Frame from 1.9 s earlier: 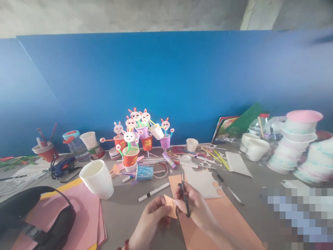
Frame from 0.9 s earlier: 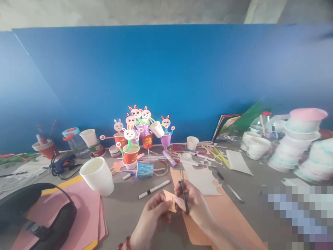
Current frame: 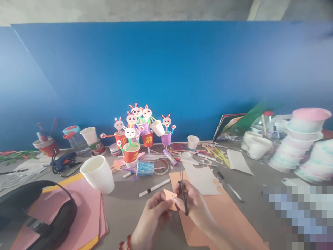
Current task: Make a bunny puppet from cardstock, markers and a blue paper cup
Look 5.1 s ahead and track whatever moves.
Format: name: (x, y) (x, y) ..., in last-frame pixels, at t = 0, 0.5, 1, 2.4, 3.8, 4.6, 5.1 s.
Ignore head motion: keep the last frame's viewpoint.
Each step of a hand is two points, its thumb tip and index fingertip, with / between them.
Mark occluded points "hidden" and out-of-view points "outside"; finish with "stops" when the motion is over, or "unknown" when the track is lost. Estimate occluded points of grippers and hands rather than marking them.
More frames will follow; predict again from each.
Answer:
black-handled scissors: (183, 190) (183, 190) (183, 190) (183, 191) (183, 191) (171, 200) hidden
small orange cardstock piece: (170, 199) (170, 198) (170, 198) (170, 198) (171, 200) (153, 184) (152, 184)
left hand: (173, 199)/(168, 205) (174, 200)/(168, 206) (174, 200)/(169, 206) (174, 199)/(170, 205) (169, 194)/(172, 203) (156, 184)/(153, 191) (154, 183)/(153, 190)
right hand: (173, 199)/(177, 193) (173, 200)/(178, 194) (173, 199)/(177, 194) (171, 201)/(176, 195) (171, 200)/(177, 195) (166, 206)/(170, 217) unknown

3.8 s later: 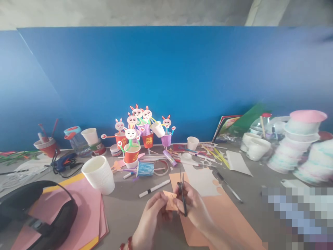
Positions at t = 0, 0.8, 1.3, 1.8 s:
black-handled scissors: (183, 192) (171, 200) hidden hidden
small orange cardstock piece: (171, 201) (153, 185) stops
left hand: (169, 195)/(171, 203) (156, 184)/(153, 191) (154, 184)/(153, 190) (156, 184)/(156, 188)
right hand: (171, 200)/(177, 195) (166, 206)/(170, 217) unknown

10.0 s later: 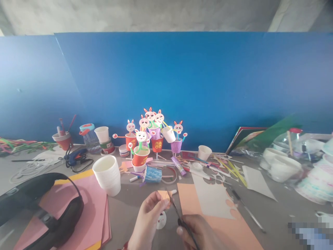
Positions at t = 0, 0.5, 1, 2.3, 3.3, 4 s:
black-handled scissors: hidden hidden (195, 203) hidden (198, 203) (183, 216)
small orange cardstock piece: (164, 197) (165, 198) (171, 203) (183, 211) (183, 208) (166, 193)
left hand: (170, 199)/(166, 207) (170, 200)/(164, 209) (176, 208)/(170, 214) (184, 213)/(180, 212) (183, 211)/(184, 217) (168, 194)/(167, 199)

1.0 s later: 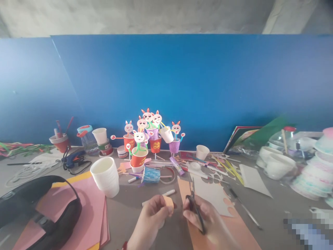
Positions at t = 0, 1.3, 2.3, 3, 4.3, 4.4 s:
black-handled scissors: (193, 202) hidden (195, 201) (181, 215) (181, 219) (181, 219)
small orange cardstock piece: (169, 203) (181, 210) (181, 208) (164, 193) (167, 196) (167, 195)
left hand: (174, 208)/(168, 214) (182, 212)/(178, 211) (181, 210)/(182, 216) (166, 193)/(165, 199) (169, 197)/(167, 203) (169, 197)/(167, 204)

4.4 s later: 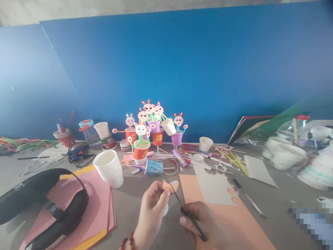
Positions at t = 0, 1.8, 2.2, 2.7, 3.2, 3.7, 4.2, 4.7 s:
black-handled scissors: (184, 208) (187, 209) (187, 209) (186, 209) (196, 205) (206, 201) (194, 199) (198, 195)
small orange cardstock piece: (170, 186) (172, 190) (172, 189) (172, 189) (171, 189) (179, 198) (179, 199) (181, 197)
left hand: (172, 187)/(170, 194) (174, 189)/(171, 196) (174, 189)/(172, 196) (174, 190)/(171, 196) (173, 188)/(172, 193) (180, 199)/(178, 203) (181, 202)/(182, 208) (184, 199)/(184, 206)
right hand: (179, 217)/(191, 231) (182, 224)/(197, 232) (181, 222)/(200, 230) (181, 224)/(194, 226) unknown

